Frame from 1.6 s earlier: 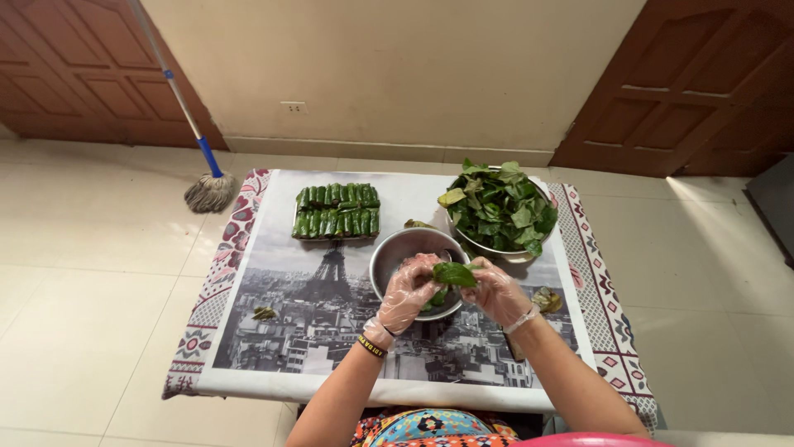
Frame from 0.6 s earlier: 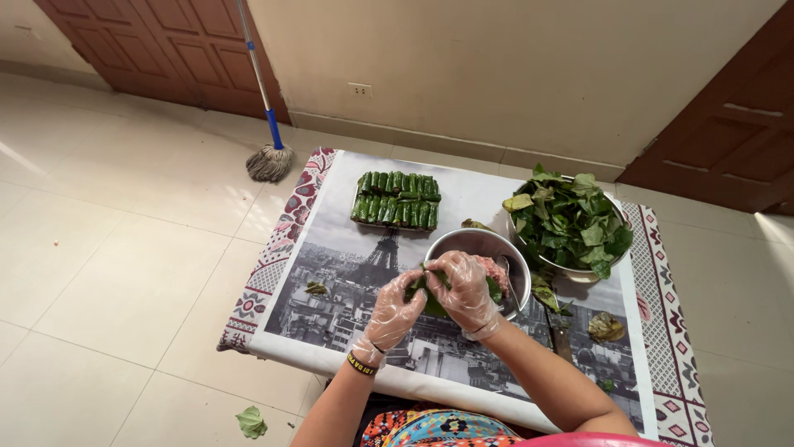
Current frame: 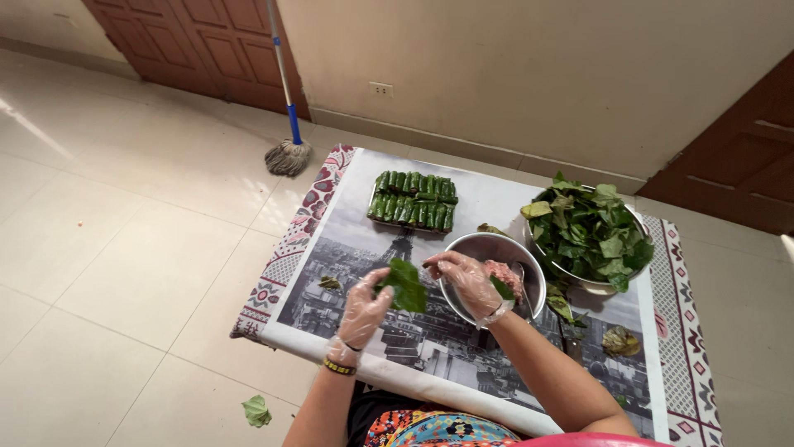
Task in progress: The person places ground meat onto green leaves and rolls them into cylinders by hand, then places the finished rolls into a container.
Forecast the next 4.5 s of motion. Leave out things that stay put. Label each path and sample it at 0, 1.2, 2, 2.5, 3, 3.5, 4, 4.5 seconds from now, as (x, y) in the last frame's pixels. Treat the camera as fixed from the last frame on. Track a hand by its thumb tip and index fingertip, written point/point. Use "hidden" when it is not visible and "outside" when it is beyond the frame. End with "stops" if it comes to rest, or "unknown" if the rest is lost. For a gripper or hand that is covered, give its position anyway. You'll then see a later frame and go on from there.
green leaf: (404, 286) (403, 270) (480, 292) (433, 280) (425, 263) (461, 282) (466, 276) (480, 277)
left hand: (393, 290)/(398, 273) (382, 275)/(394, 266) (466, 281)/(477, 278) (427, 275)/(429, 270) (416, 260)/(420, 254) (455, 275)/(461, 271) (461, 270)/(466, 264) (473, 270)/(479, 267)
right hand: (438, 264)/(428, 266) (418, 273)/(414, 268) (489, 289)/(490, 273) (443, 315)/(452, 292) (502, 297)/(507, 295) (573, 287)/(582, 283) (577, 269)/(577, 269) (586, 282)/(587, 278)

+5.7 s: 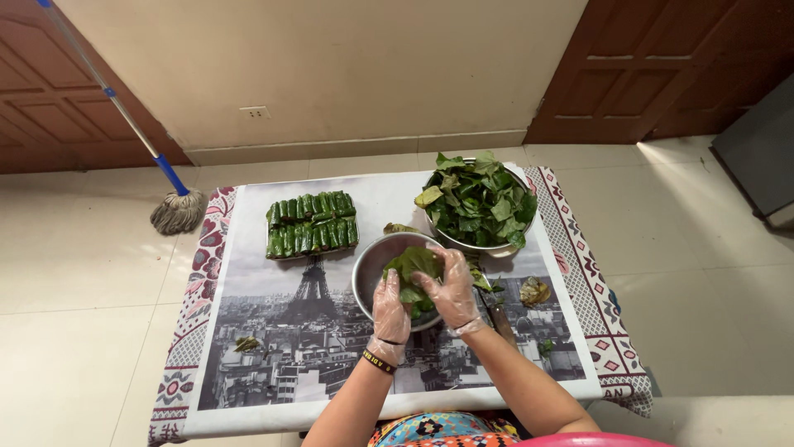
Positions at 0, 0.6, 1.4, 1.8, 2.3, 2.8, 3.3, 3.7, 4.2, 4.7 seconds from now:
green leaf: (406, 278) (407, 282) (405, 274) (403, 277) (397, 275) (396, 272) (361, 265) (354, 271) stops
green leaf: (418, 264) (412, 268) (413, 263) (403, 268) (394, 268) (394, 265) (359, 262) (352, 267) stops
left hand: (392, 271)/(401, 264) (390, 277)/(400, 267) (396, 273)/(403, 263) (397, 273)/(403, 264) (395, 272)/(402, 262) (398, 271)/(402, 261) (362, 263)/(363, 254) (353, 266)/(352, 256) (345, 272)/(344, 264) (352, 271)/(353, 262)
right hand: (413, 277)/(432, 247) (409, 280)/(412, 271) (414, 279)/(414, 249) (426, 283)/(414, 257) (415, 280)/(400, 257) (402, 262)/(408, 264) (411, 271)/(412, 268) (387, 289)/(383, 274) (388, 288)/(380, 274) (400, 266)/(395, 263)

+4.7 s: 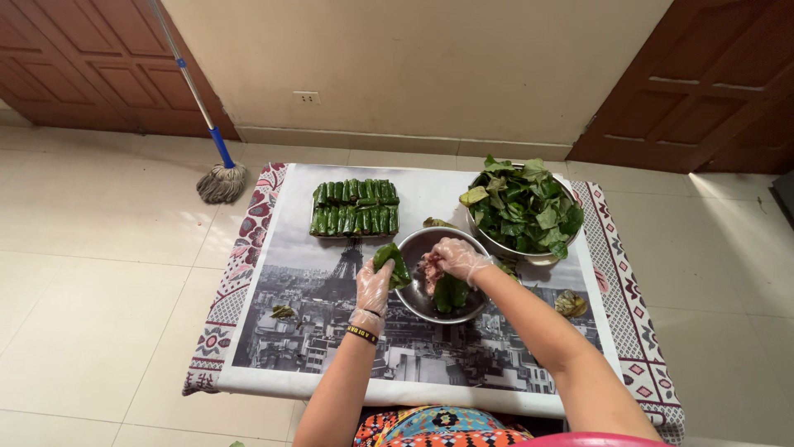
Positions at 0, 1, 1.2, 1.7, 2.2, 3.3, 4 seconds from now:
green leaf: (392, 263) (405, 265) (412, 267) (426, 282) (434, 286) stops
green leaf: (391, 260) (403, 261) (412, 263) (425, 278) (432, 284) stops
left hand: (392, 260)/(393, 252) (404, 262)/(406, 255) (412, 265)/(413, 259) (427, 271)/(430, 261) (423, 277)/(422, 261) (428, 271)/(435, 260) (431, 271)/(433, 262)
right hand: (437, 263)/(432, 259) (438, 251)/(436, 246) (443, 250)/(434, 240) (427, 270)/(420, 248) (427, 265)/(424, 249) (433, 276)/(432, 246) (442, 269)/(440, 261)

